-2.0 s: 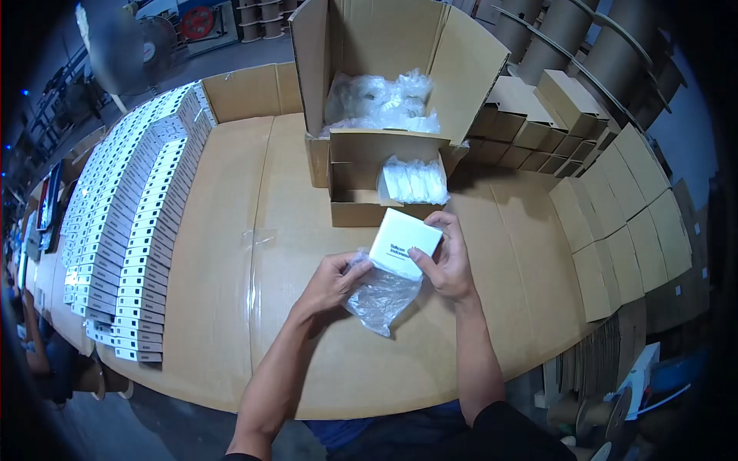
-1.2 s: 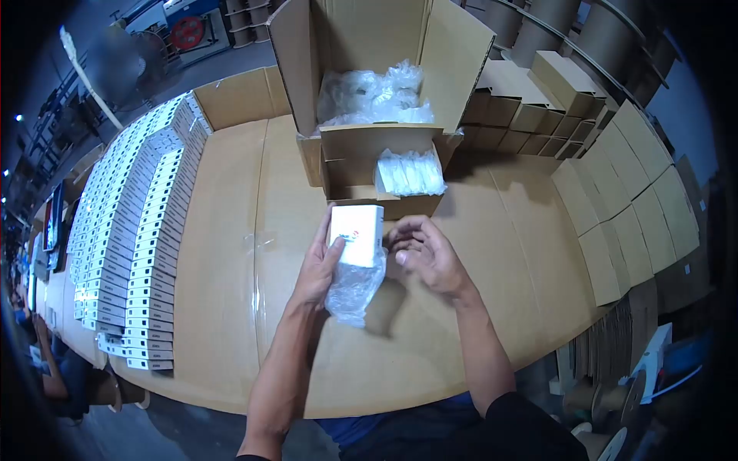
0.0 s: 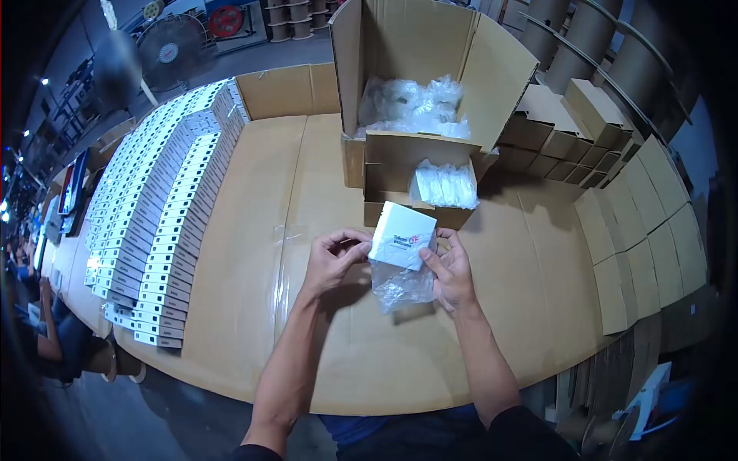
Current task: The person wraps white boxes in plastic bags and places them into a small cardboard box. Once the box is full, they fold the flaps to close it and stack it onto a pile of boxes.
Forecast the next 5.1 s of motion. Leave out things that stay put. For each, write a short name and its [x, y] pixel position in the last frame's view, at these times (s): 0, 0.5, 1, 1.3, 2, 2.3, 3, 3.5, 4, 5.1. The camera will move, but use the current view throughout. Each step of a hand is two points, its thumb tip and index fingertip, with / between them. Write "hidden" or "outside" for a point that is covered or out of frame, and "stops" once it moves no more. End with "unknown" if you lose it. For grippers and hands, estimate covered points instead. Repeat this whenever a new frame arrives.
white square box with logo: [402, 236] [408, 262] [398, 282] [397, 278] [387, 287] [407, 175] [411, 178] [410, 185] stops
clear plastic bag: [401, 278] [407, 263] [398, 279] [399, 273] [387, 286] [407, 174] [411, 178] [410, 185] stops
white square box with logo: hidden hidden hidden hidden hidden hidden hidden hidden [344, 255] [413, 248]
left hand: [367, 245]/[369, 241] [374, 251]/[375, 250] [388, 277]/[385, 259] [374, 266]/[363, 271] [374, 290]/[379, 253] [263, 170]/[253, 142] [188, 119]/[191, 106] [193, 117]/[195, 114] [328, 286]/[327, 269] [410, 72]/[407, 65]
right hand: [421, 249]/[430, 234] [443, 262]/[443, 262] [415, 280]/[412, 275] [439, 290]/[441, 281] [411, 290]/[403, 278] [424, 209]/[433, 197] [412, 189]/[414, 177] [394, 220]/[412, 190] [353, 256]/[355, 236] [416, 260]/[419, 236]

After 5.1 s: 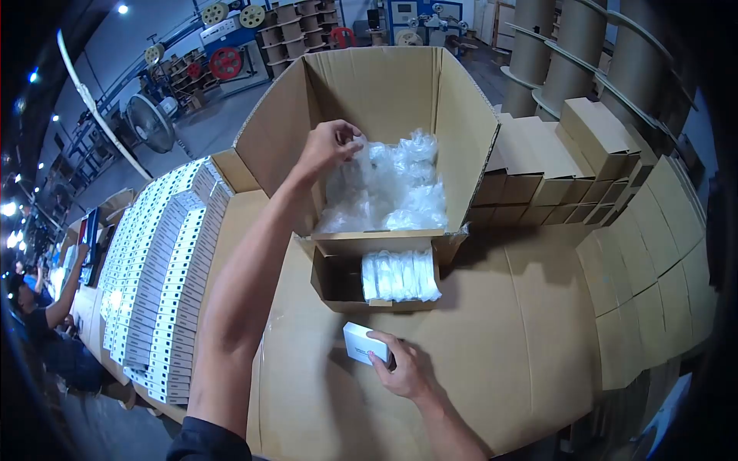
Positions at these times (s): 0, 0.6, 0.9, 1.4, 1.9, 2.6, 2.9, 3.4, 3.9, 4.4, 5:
white square box with logo: [367, 345] [379, 341] [382, 345] [399, 338] [393, 341] [378, 353] [369, 362] [370, 360] [382, 325] [352, 362] [348, 340]
clear plastic bag: [357, 167] [369, 365] [354, 367] [366, 360] [364, 361] [341, 383] [338, 366] [339, 360] [351, 372] [354, 381] [347, 372]
left hand: [360, 147]/[358, 137] [347, 362]/[350, 340] [314, 347]/[316, 324] [319, 353]/[317, 332] [350, 385]/[352, 376] [324, 360]/[320, 354] [299, 346]/[301, 339] [303, 343]/[302, 332] [352, 378]/[347, 365] [351, 376]/[349, 351] [320, 339]/[337, 331]
right hand: [371, 354]/[372, 335] [371, 361]/[379, 349] [377, 354]/[377, 353] [399, 346]/[392, 353] [395, 345]/[387, 351] [366, 379]/[377, 360] [362, 374]/[367, 372] [362, 373]/[371, 373] [389, 342]/[421, 310] [356, 362]/[374, 343] [370, 354]/[374, 348]

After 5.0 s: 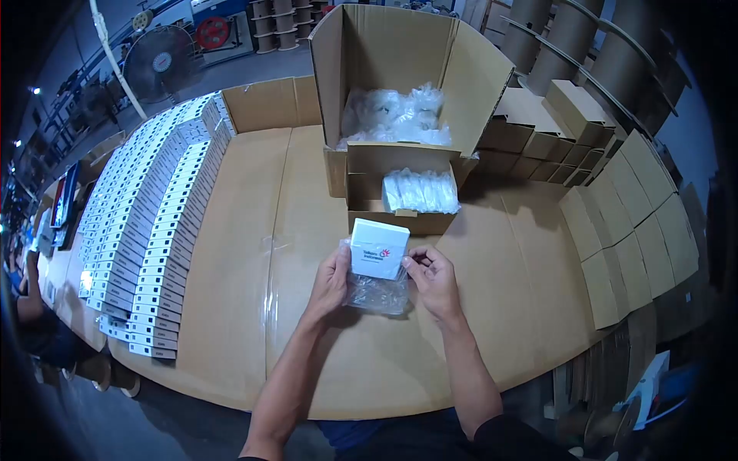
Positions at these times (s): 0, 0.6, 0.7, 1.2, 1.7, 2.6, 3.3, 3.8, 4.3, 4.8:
white square box with logo: [377, 249] [385, 267] [384, 267] [383, 269] [384, 281] [377, 278] [387, 185] [385, 194] stops
clear plastic bag: [376, 286] [385, 277] [384, 276] [383, 267] [384, 280] [377, 278] [387, 185] [385, 194] stops
white square box with logo: hidden hidden hidden hidden hidden hidden hidden hidden [192, 140] [368, 268]
left hand: [349, 249]/[361, 245] [351, 252]/[358, 225] [348, 253]/[356, 224] [348, 247]/[354, 226] [371, 275]/[360, 279] [365, 286]/[366, 255] [180, 141]/[181, 126] [185, 127]/[187, 117] [195, 161]/[187, 150] [351, 287]/[341, 277]
right hand: [402, 260]/[404, 256] [416, 270]/[416, 265] [415, 268]/[416, 264] [392, 276]/[408, 240] [401, 273]/[396, 274] [401, 290]/[399, 277] [383, 197]/[390, 189] [383, 203]/[389, 202] [348, 255]/[362, 202] [375, 274]/[381, 249]

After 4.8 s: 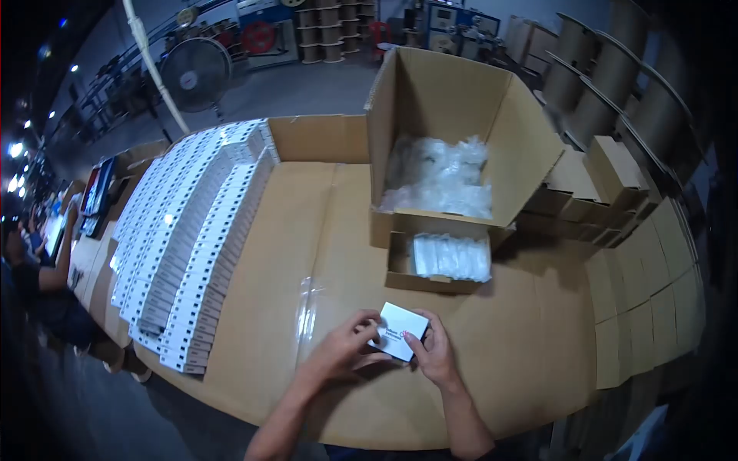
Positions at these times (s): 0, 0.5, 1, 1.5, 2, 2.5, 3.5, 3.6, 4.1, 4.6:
white square box with logo: [399, 331] [428, 311] [434, 312] [433, 314] [430, 312] [436, 312] [432, 310] [436, 310] [429, 312] [436, 318]
clear plastic bag: hidden hidden hidden hidden hidden [444, 135] [432, 133] [436, 132] [435, 126] [437, 119]
left hand: [382, 347]/[375, 340] [419, 205]/[429, 202] [449, 140]/[448, 143] [421, 150]/[412, 145] [437, 149]/[438, 146] [434, 121]/[426, 120] [421, 110]/[417, 110] [425, 107]/[419, 112] [436, 116]/[434, 110] [441, 96]/[428, 104]
right hand: [404, 334]/[413, 311] [432, 324]/[438, 303] [439, 327]/[438, 312] [436, 333]/[428, 329] [435, 333]/[428, 323] [435, 333]/[428, 323] [433, 327]/[445, 305] [436, 325]/[446, 306] [431, 329]/[438, 311] [431, 329]/[451, 319]

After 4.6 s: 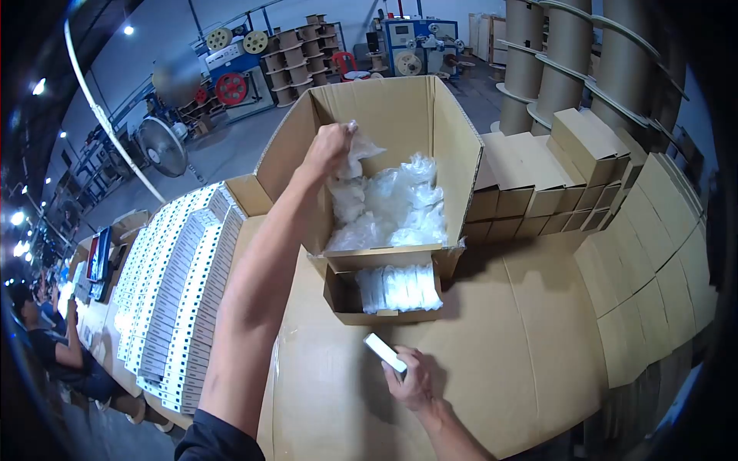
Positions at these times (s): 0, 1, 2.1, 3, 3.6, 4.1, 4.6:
white square box with logo: [385, 353] [389, 363] [407, 347] [401, 360] [397, 316] [386, 350] [378, 345]
clear plastic bag: [359, 151] [366, 363] [378, 354] [367, 357] [378, 363] [375, 367] [374, 375]
left hand: [355, 127]/[349, 138] [335, 343]/[342, 344] [342, 358]/[327, 359] [346, 351]/[323, 317] [376, 377]/[361, 340] [376, 376]/[365, 342] [365, 354]/[368, 342]
right hand: [385, 363]/[397, 353] [391, 373]/[392, 377] [403, 362]/[400, 366] [384, 375]/[394, 370] [401, 339]/[434, 308] [394, 357]/[408, 338] [400, 357]/[404, 344]

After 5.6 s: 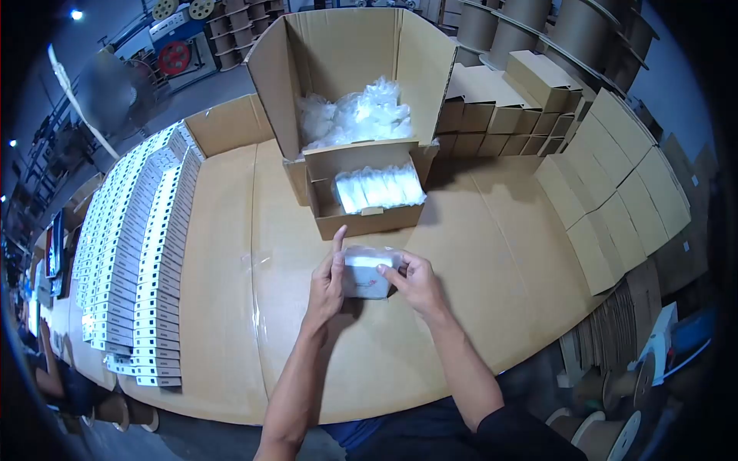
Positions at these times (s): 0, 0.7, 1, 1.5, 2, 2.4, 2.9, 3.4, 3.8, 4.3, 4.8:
white square box with logo: [368, 277] [371, 278] [377, 280] [364, 281] [343, 199] [328, 187] [333, 198] stops
clear plastic bag: [369, 271] [368, 276] [376, 277] [362, 281] [342, 196] [328, 186] [333, 198] stops
white square box with logo: hidden hidden hidden hidden hidden hidden hidden hidden [174, 164] [366, 262] [377, 258]
left hand: [340, 254]/[341, 228] [363, 277]/[359, 276] [356, 282]/[346, 290] [354, 280]/[347, 262] [243, 217]/[229, 191] [166, 161]/[166, 152] [156, 154]/[157, 145] [169, 149]/[167, 141] [161, 178]/[156, 166] [329, 132]/[329, 111] [339, 86]/[330, 80]
right hand: [379, 269]/[380, 252] [382, 276]/[378, 271] [408, 264]/[414, 261] [388, 285]/[385, 275] [365, 223]/[371, 209] [327, 202]/[330, 190] [336, 228]/[338, 200] [298, 272]/[319, 218] [286, 293]/[290, 259] [370, 279]/[376, 252] [382, 275]/[373, 258]

